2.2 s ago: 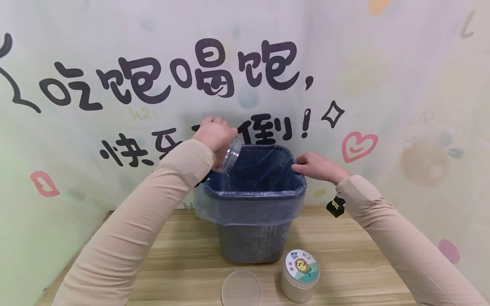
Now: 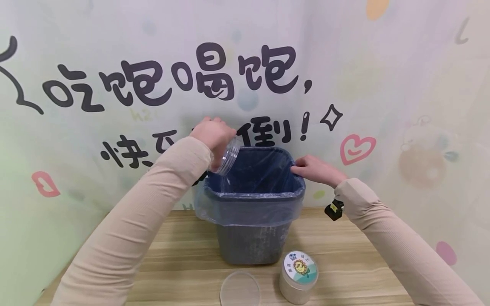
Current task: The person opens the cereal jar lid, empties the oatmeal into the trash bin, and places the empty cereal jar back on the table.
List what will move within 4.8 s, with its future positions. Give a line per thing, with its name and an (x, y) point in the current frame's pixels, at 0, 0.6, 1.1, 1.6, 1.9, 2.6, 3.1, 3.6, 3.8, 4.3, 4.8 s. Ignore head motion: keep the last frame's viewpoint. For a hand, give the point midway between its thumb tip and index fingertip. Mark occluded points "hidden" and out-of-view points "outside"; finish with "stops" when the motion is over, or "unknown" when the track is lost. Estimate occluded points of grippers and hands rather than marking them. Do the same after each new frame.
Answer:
left hand: (221, 153) (217, 154) (217, 155) (219, 157) (219, 156) (224, 154) (225, 154) (226, 153) (227, 152) (230, 155) (236, 151)

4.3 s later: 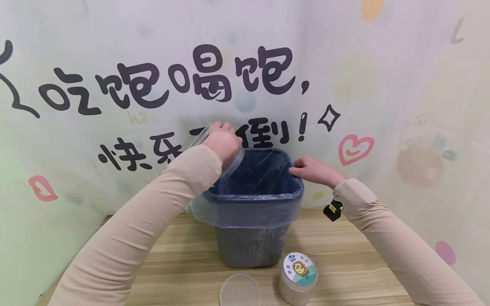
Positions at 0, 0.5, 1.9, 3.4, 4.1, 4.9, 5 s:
larger clear plastic jar: (220, 150) (219, 150) (222, 153) (239, 161) (231, 155) (197, 144) (191, 148)
left hand: (228, 157) (234, 152) (238, 150) (242, 153) (232, 156) (196, 146) (190, 150)

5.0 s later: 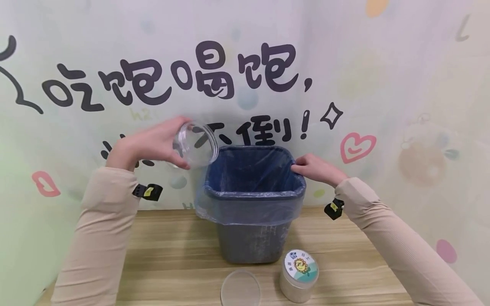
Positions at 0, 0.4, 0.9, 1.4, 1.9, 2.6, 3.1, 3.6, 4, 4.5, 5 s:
larger clear plastic jar: (194, 145) (177, 173) (175, 212) (190, 231) stops
left hand: (193, 147) (177, 173) (175, 203) (191, 224) (187, 230) (183, 227) (187, 222) (193, 225) (196, 231) (202, 234) (207, 240)
right hand: (297, 170) (296, 170) (297, 170) (297, 170) (295, 171) (294, 171) (290, 170) (292, 171) (293, 168) (302, 193) (300, 247)

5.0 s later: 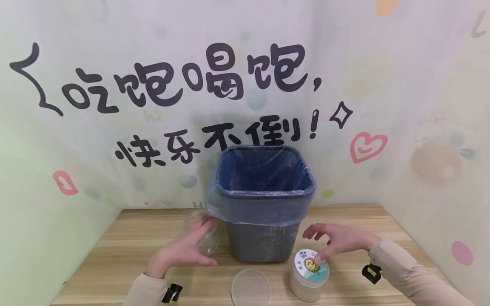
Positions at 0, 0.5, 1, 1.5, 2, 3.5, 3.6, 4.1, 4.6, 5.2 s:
smaller clear oatmeal jar: (308, 284) (308, 284) (303, 282) (293, 277) (278, 274) (258, 282) (258, 281) (253, 278) stops
jar lid with cartoon label: (312, 265) (312, 265) (308, 268) (303, 265) (293, 265) (276, 280) (276, 280) (272, 275) stops
left hand: (218, 238) (218, 244) (221, 254) (239, 273) (261, 277) (260, 285) (259, 285) (256, 281) stops
right hand: (310, 247) (306, 270) (301, 272) (296, 267) (285, 269) (268, 274) (267, 273) (262, 277) (265, 282) (269, 291)

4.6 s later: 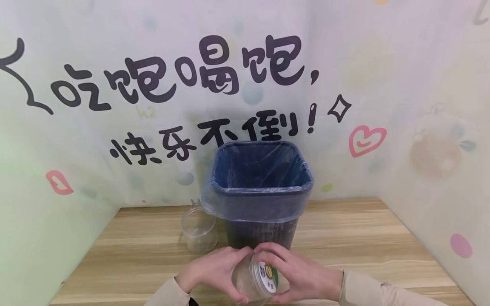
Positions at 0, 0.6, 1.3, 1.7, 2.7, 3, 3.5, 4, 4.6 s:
smaller clear oatmeal jar: (248, 275) (247, 276) (248, 276) (248, 278) (241, 281) (237, 274) (230, 273) (224, 271) (217, 271)
jar lid with cartoon label: (266, 274) (266, 274) (268, 274) (269, 277) (306, 276) stops
left hand: (252, 278) (253, 280) (251, 279) (250, 281) (235, 283) (233, 278) (228, 277) (222, 273) (215, 273)
right hand: (263, 280) (266, 288) (263, 273) (265, 283) (303, 283) (297, 276) (313, 219) (316, 168) (297, 162)

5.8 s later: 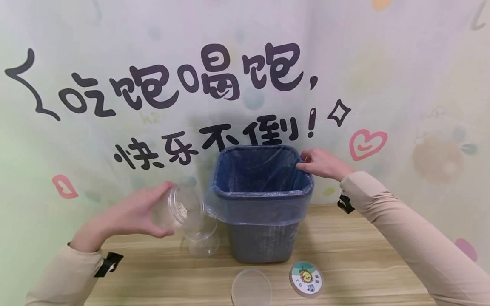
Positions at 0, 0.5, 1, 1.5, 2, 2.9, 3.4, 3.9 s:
smaller clear oatmeal jar: (178, 209) (184, 181) (202, 156) (209, 152) (212, 151) (214, 151) (216, 151) (220, 151)
left hand: (177, 212) (182, 186) (199, 159) (205, 156) (209, 153) (212, 151) stops

